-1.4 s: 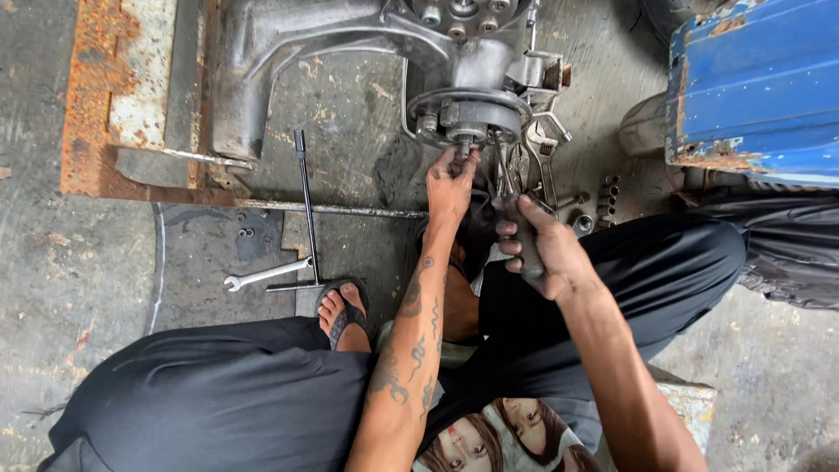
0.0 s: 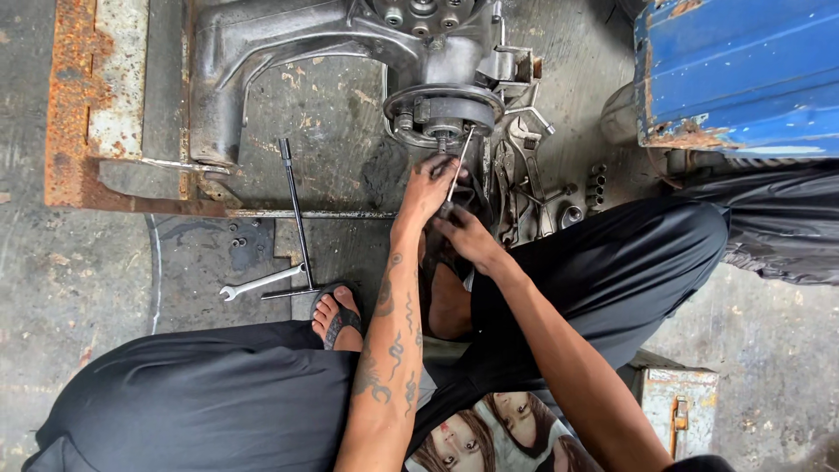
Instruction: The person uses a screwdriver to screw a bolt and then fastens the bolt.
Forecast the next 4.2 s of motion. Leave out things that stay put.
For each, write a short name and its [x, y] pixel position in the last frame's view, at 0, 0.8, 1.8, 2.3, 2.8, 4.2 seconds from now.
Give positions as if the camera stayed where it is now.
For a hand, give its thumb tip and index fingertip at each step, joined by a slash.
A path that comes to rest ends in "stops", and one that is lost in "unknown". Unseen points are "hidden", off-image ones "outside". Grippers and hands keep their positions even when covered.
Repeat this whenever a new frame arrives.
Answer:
black-handled screwdriver: [448, 201] [484, 215] [495, 206] [475, 228] [469, 218] [469, 217]
left hand: [460, 166]/[461, 169] [483, 166]/[484, 173] [472, 166]/[472, 165] [445, 155]/[443, 152] [461, 164]/[456, 149] [456, 161]/[447, 146]
right hand: [423, 217]/[440, 208] [484, 223]/[474, 228] [480, 209]/[486, 232] [469, 235]/[479, 237] [467, 231]/[475, 219] [463, 227]/[469, 202]

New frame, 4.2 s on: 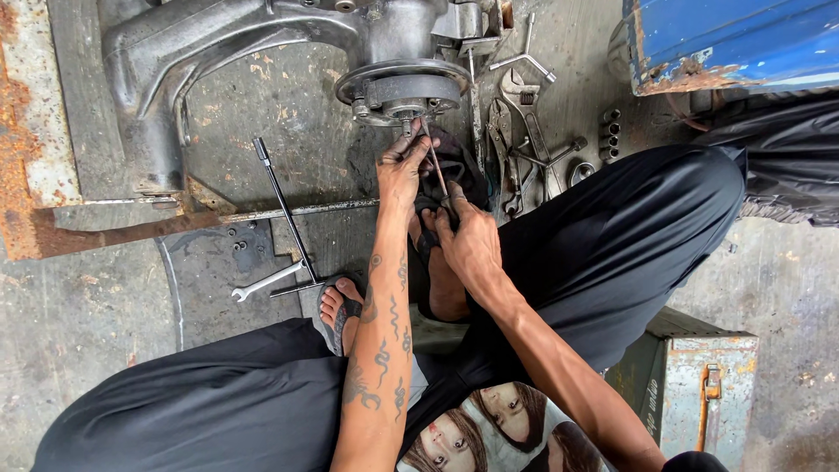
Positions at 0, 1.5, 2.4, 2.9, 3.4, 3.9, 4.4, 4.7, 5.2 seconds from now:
black-handled screwdriver: [447, 199] [452, 198] [453, 191] [452, 189] [448, 187] [453, 185] [460, 186] [457, 179] [451, 190]
left hand: [430, 136]/[420, 120] [403, 128]/[395, 126] [405, 129]/[394, 126] [408, 128]/[396, 125] [408, 127]/[398, 118] [427, 131]/[462, 134] [445, 146]/[474, 164] [450, 145]/[460, 167] [445, 144]/[464, 169]
right hand: [440, 211]/[447, 181] [446, 212]/[457, 191] [446, 210]/[459, 183] [447, 202]/[455, 177] [436, 199]/[448, 179] [443, 192]/[449, 176] [456, 194]/[464, 198] [458, 185]/[453, 190] [450, 195]/[463, 195]

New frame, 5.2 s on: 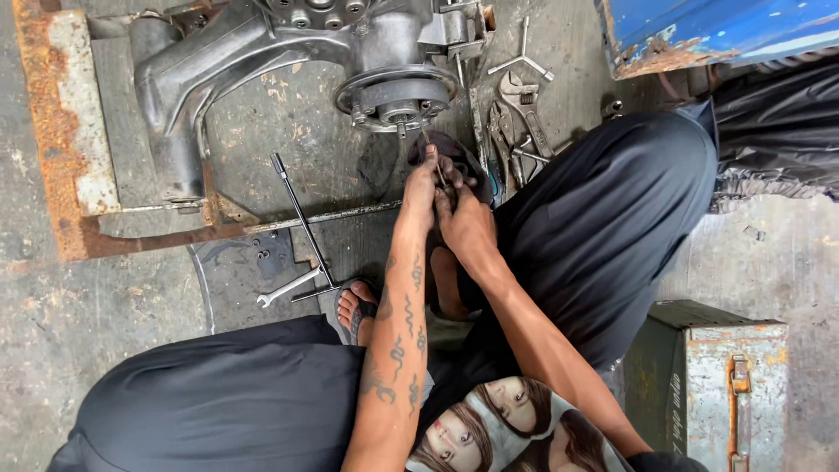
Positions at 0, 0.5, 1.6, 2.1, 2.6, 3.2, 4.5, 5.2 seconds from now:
black-handled screwdriver: [444, 187] [442, 205] [433, 192] [411, 173] [454, 171] [457, 169] [437, 173] [430, 169]
left hand: [436, 144]/[456, 167] [435, 164]/[460, 174] [432, 153]/[436, 157] [389, 144]/[404, 162] [419, 136]/[430, 152] [432, 135]/[446, 154] [430, 135]/[436, 142] [428, 134]/[432, 135]
right hand: [442, 191]/[458, 192] [440, 215]/[437, 219] [438, 193]/[422, 207] [409, 170]/[395, 201] [449, 150]/[455, 200] [453, 167]/[454, 192] [434, 195]/[442, 179] [422, 190]/[423, 179]

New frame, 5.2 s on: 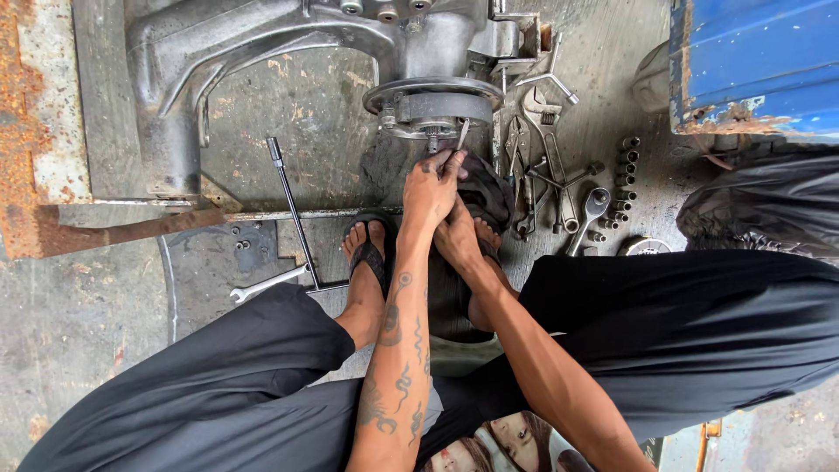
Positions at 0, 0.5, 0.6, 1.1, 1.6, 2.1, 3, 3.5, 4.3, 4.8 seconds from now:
black-handled screwdriver: [451, 186] [452, 198] [443, 207] [422, 209] [446, 213] [450, 219] [460, 201] [438, 196] [481, 183] [461, 200]
dark rag: [482, 187] [482, 187] [482, 187] [465, 179] [480, 196] [474, 185] [492, 193] stops
left hand: [461, 152]/[462, 152] [466, 168]/[462, 168] [460, 182]/[457, 181] [424, 185]/[431, 195] [458, 199]/[444, 196] [469, 203]/[459, 199] [466, 153]/[470, 165] [432, 163]/[435, 169] [461, 170]/[469, 179] [461, 165]/[465, 174]
right hand: [437, 206]/[438, 192] [435, 208]/[442, 197] [429, 222]/[433, 212] [495, 210]/[508, 201] [493, 235]/[492, 225] [473, 220]/[477, 208] [458, 202]/[443, 219] [440, 182]/[420, 208] [483, 181]/[478, 198] [452, 198]/[445, 212]

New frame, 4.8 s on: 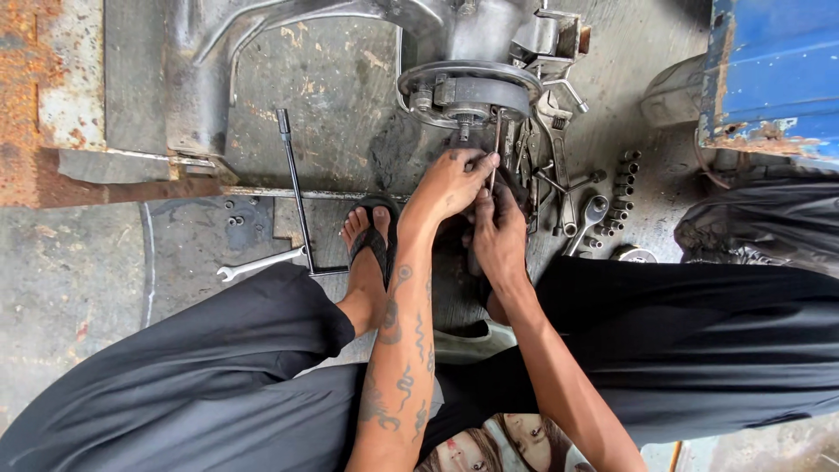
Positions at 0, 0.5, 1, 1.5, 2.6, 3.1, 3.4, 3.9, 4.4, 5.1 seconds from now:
left hand: [496, 155]/[492, 166] [509, 160]/[507, 176] [494, 148]/[498, 152] [495, 146]/[503, 152] [497, 143]/[504, 155] [503, 143]/[510, 162] [495, 143]/[501, 158] [500, 154]/[505, 159] [492, 154]/[488, 157] [488, 158]/[477, 167]
right hand: [485, 188]/[474, 202] [478, 208]/[472, 213] [477, 189]/[464, 189] [477, 188]/[467, 184] [480, 178]/[468, 168] [492, 193]/[474, 195] [489, 193]/[468, 204] [490, 182]/[470, 202] [500, 170]/[485, 186] [497, 180]/[471, 199]

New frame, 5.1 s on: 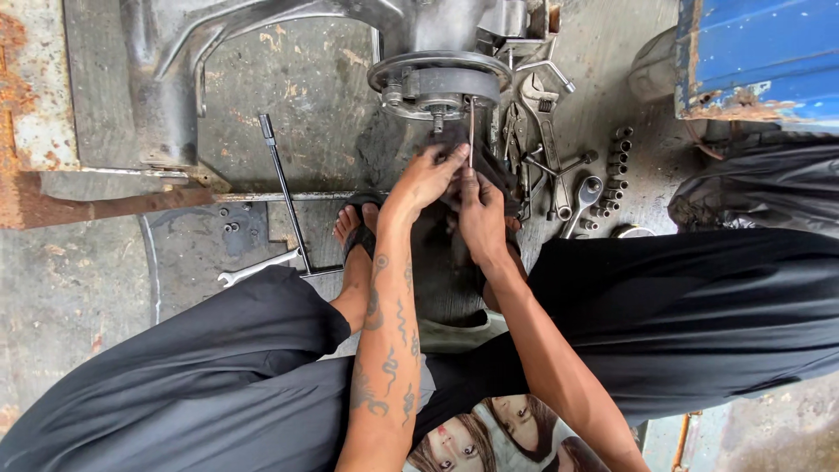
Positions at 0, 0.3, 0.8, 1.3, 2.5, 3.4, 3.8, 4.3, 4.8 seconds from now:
black-handled screwdriver: [469, 177] [456, 196] [460, 185] [459, 192] [454, 200] [455, 187] [461, 184] [460, 200] [474, 204]
left hand: [462, 146]/[455, 155] [459, 149]/[468, 155] [455, 147]/[472, 153] [455, 149]/[474, 156] [453, 131]/[459, 116] [459, 121]/[455, 114] [459, 120]/[456, 123] [425, 106]/[409, 111] [422, 103]/[419, 112]
right hand: [472, 167]/[448, 188] [456, 189]/[433, 212] [466, 179]/[456, 180] [460, 184]/[450, 197] [458, 201]/[447, 226] [459, 188]/[443, 225] [471, 178]/[451, 215] [461, 202]/[449, 234] [471, 203]/[468, 215]

